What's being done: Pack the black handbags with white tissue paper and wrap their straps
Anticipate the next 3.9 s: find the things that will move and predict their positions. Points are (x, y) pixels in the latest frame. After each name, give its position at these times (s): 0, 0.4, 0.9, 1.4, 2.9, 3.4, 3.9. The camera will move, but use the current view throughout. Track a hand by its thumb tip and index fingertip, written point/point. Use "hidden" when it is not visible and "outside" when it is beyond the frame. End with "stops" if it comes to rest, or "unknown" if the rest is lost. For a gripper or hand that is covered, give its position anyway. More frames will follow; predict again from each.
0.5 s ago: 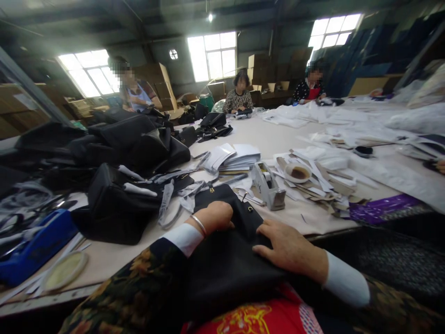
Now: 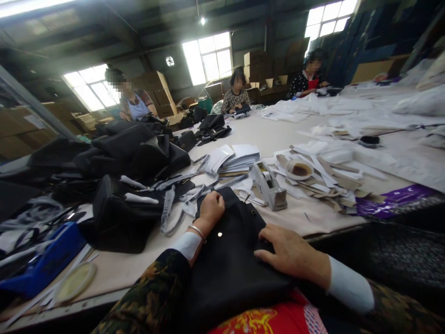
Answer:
black handbag with gold clasp: (228, 255) (231, 254) (233, 256) (231, 257) (229, 251) (225, 248) (227, 237)
left hand: (222, 199)/(223, 199) (248, 209)/(239, 214) (237, 200)/(242, 198) (239, 195)/(244, 203) (227, 259)/(213, 222) (243, 297)/(238, 238) (233, 268)/(239, 235)
right hand: (258, 252)/(261, 243) (258, 255)/(262, 242) (261, 259)/(262, 229) (257, 257)/(266, 263) (236, 258)/(228, 226) (235, 252)/(229, 224) (229, 192)/(225, 192)

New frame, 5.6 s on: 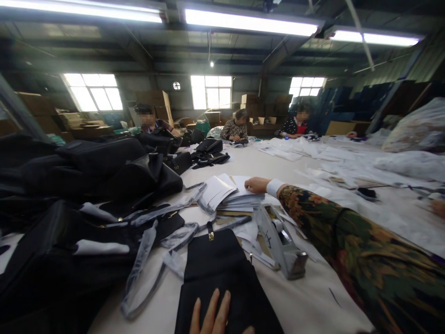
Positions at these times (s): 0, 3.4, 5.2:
right hand: (247, 193)/(246, 189) (253, 194)/(254, 192) (270, 195)/(271, 191)

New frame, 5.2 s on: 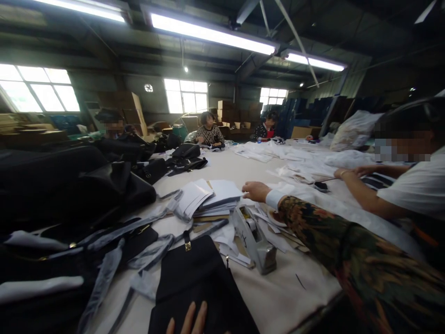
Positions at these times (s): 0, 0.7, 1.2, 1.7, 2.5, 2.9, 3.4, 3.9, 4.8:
stack of white tissue paper: (227, 190) (225, 190) (227, 190) (225, 191) (227, 195) (227, 195) (226, 195) (227, 195) (231, 198)
right hand: (244, 197)/(245, 193) (241, 196)/(244, 192) (242, 195)/(246, 192) (239, 194)/(241, 193) (236, 208)/(231, 211) (233, 210)/(229, 208) (232, 209)/(231, 210) (234, 207)/(232, 211) (237, 195)/(237, 198)

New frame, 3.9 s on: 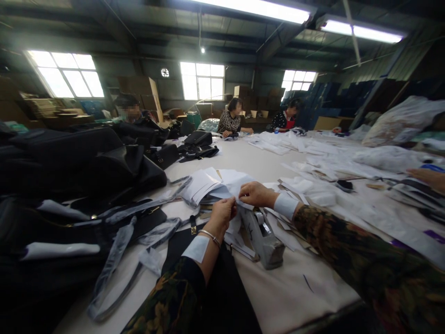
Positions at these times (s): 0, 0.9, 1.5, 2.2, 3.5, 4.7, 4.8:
left hand: (238, 195)/(234, 203) (230, 196)/(225, 188) (239, 193)/(242, 186) (237, 193)/(239, 196) (243, 206)/(248, 202) (229, 186)/(229, 190) (230, 187)/(231, 190)
right hand: (242, 198)/(239, 202) (246, 186)/(245, 189) (240, 184)/(238, 187) (244, 191)/(241, 176) (251, 203)/(250, 206) (250, 185)/(258, 178) (249, 186)/(255, 177)

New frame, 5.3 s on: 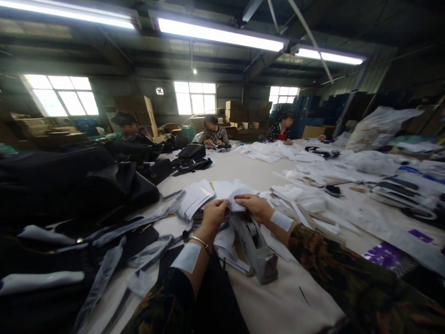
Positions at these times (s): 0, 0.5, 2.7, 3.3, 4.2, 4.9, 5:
stack of white tissue paper: (233, 196) (235, 195) (221, 193) (227, 195) (224, 191) stops
white tissue paper sheet: hidden hidden (186, 195) (201, 204) (229, 226) (217, 241) (217, 241)
left hand: (229, 201)/(231, 204) (231, 204)/(232, 207) (169, 198)/(166, 200) (202, 214)/(201, 217) (215, 214)/(213, 213) (212, 208)/(215, 207) (211, 208)/(215, 208)
right hand: (235, 202)/(233, 198) (237, 193)/(237, 196) (220, 195)/(221, 196) (231, 197)/(234, 191) (214, 208)/(221, 211) (212, 214)/(210, 212) (212, 215)/(209, 213)

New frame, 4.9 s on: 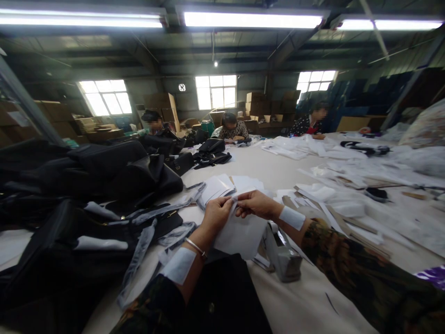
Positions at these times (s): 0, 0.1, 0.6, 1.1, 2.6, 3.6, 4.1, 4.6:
white tissue paper sheet: (238, 232) (238, 232) (239, 232) (241, 236) (244, 234) (196, 208) (178, 223) (184, 230)
white tissue paper sheet: hidden hidden hidden hidden hidden (230, 207) (238, 203) hidden
left hand: (234, 200)/(237, 200) (233, 200)/(236, 200) (232, 200)/(236, 200) (233, 201)/(237, 200) (228, 207)/(229, 207) (177, 203)/(177, 203) (155, 220)/(155, 220) (158, 223)/(158, 226)
right hand: (234, 206)/(231, 204) (234, 207)/(230, 204) (233, 206)/(231, 205) (234, 206)/(233, 205) (232, 200)/(232, 205) (249, 206)/(247, 204) (252, 192)/(249, 185) unknown

